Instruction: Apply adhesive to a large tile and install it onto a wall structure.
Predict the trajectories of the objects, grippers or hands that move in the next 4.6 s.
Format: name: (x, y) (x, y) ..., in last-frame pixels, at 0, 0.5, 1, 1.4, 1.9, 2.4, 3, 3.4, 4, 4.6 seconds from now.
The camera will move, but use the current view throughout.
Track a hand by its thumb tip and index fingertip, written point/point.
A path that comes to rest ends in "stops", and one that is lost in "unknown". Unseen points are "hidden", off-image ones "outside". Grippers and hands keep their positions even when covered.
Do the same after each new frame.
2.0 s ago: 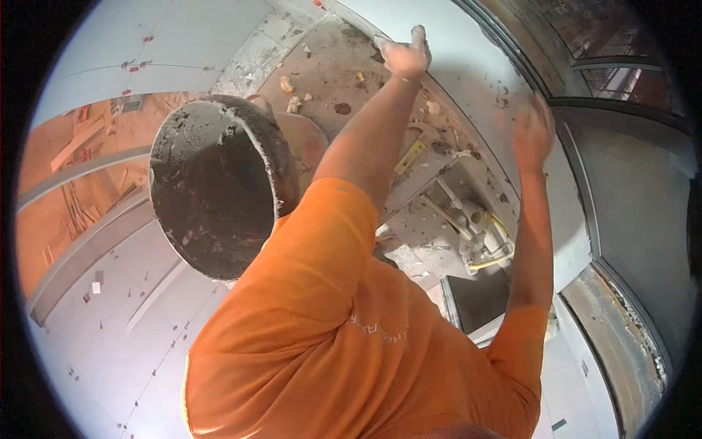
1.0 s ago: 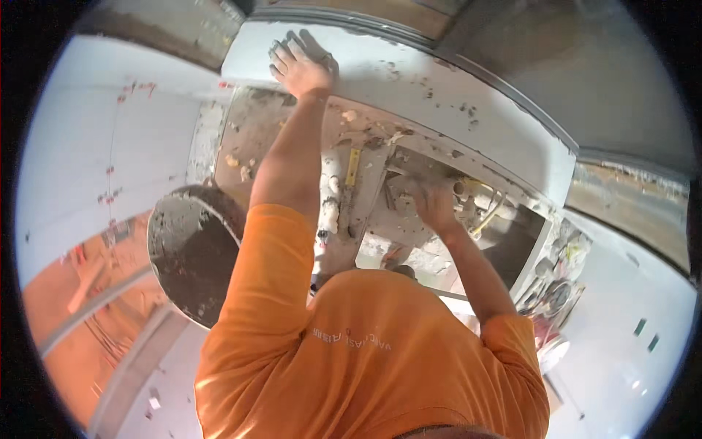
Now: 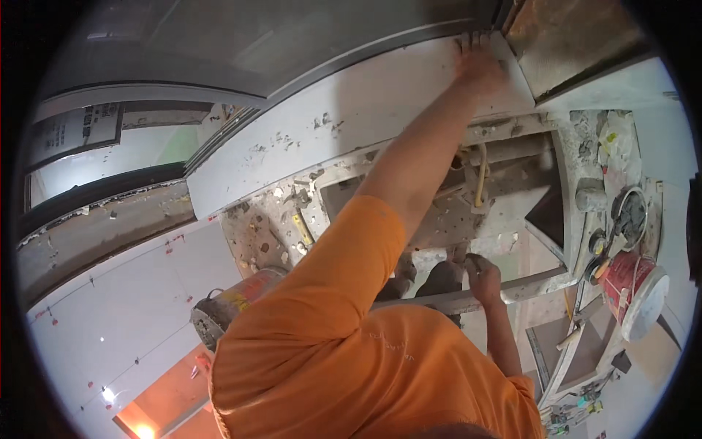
small dirty gray rag: (472, 264) (470, 256) (445, 277) (437, 274) (470, 185) (516, 117) (457, 127) (462, 127) (468, 127) (469, 253)
left hand: (499, 68)/(482, 41) (397, 245)/(395, 219) (327, 259)/(326, 235) (351, 257)/(335, 230) (381, 142)/(369, 101) (381, 144)/(373, 104) (396, 140)/(400, 100) (393, 139)/(401, 100) (340, 160)/(341, 133) (375, 207)/(365, 186)
right hand: (470, 262)/(469, 257) (467, 256)/(466, 250) (441, 280)/(445, 272) (435, 278)/(439, 270) (464, 188)/(471, 192) (504, 112)/(508, 112) (459, 149)/(458, 141) (461, 145)/(464, 140) (461, 133)/(461, 124) (461, 254)/(466, 241)

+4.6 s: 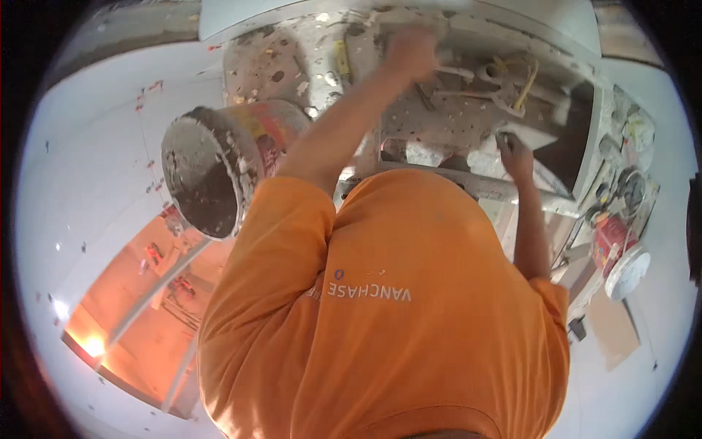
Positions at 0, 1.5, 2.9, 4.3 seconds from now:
small dirty gray rag: (505, 140) (460, 69) (467, 84) (493, 110)
left hand: (440, 56)/(435, 35) outside (231, 20)/(230, 29) outside
right hand: (499, 138)/(504, 130) (451, 75)/(457, 71) (459, 87)/(458, 83) (486, 110)/(489, 112)

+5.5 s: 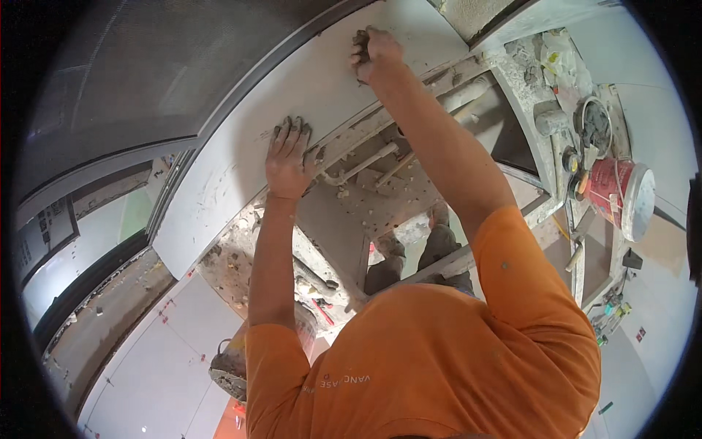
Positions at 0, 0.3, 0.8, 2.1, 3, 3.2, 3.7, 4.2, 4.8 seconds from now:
small dirty gray rag: (361, 48) (368, 53) (349, 52) (372, 108) (425, 191) (407, 171) (425, 176) (449, 67) (362, 128)
left hand: (313, 149)/(307, 128) (323, 150)/(312, 129) (265, 183)/(233, 158) (253, 195)/(245, 178) (268, 187)/(242, 174) (292, 190)/(265, 172) (418, 147)/(420, 109) (293, 166)/(285, 131) (289, 165)/(283, 132)
right hand: (368, 25)/(359, 31) (369, 33)/(361, 38) (333, 51)/(340, 54) (368, 121)/(375, 107) (416, 196)/(421, 193) (396, 176)/(400, 170) (418, 176)/(420, 175) (436, 59)/(451, 58) (358, 145)/(364, 136)

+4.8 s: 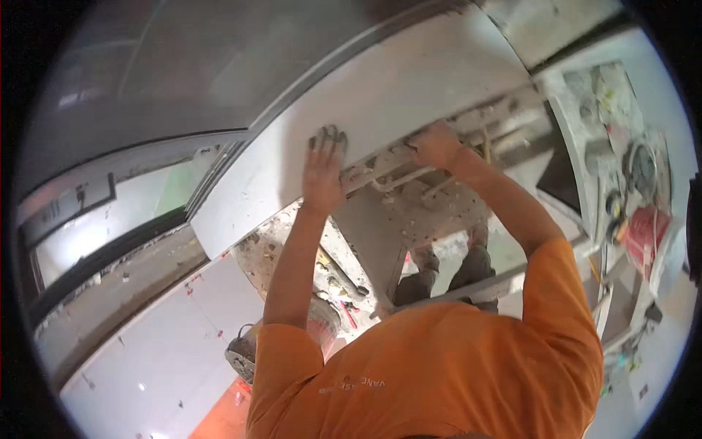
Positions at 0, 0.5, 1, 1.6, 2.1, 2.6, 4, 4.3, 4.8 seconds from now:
mortar-filled plastic bucket: (250, 349) (250, 349) (250, 349) (250, 349) (250, 349) (250, 349) (296, 438) (327, 403) (352, 377)
small dirty gray rag: (416, 142) (415, 138) (428, 126) (497, 247) (460, 243) (444, 283) (446, 265) (443, 267) (431, 277)
left hand: (340, 169)/(337, 136) (342, 171)/(339, 136) (345, 164)/(335, 134) (425, 294)/(423, 280) (384, 342)/(372, 332) (355, 364)/(353, 355) outside (310, 413)/(321, 411) (360, 384)/(368, 384)
right hand: (410, 158)/(417, 150) (419, 151)/(421, 146) (426, 139)/(432, 132) (493, 245)/(494, 234) (457, 256)/(458, 244) (437, 293)/(441, 279) (440, 277)/(445, 260) (436, 280)/(441, 261) (423, 287)/(430, 272)

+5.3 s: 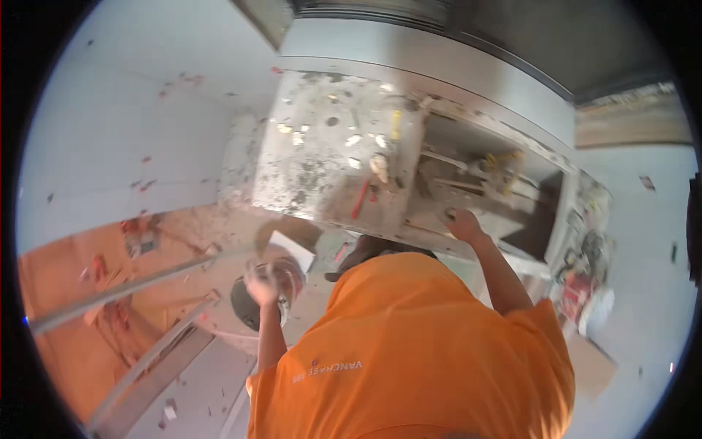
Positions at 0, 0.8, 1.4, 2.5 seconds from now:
small dirty gray rag: (450, 214) (475, 246) (484, 182) (433, 126)
left hand: (270, 267)/(251, 262) (345, 25)/(318, 22) (427, 97)/(435, 77) (308, 65)/(305, 72)
right hand: (442, 221)/(448, 217) (470, 242)/(470, 243) (480, 181)/(479, 184) (425, 127)/(428, 127)

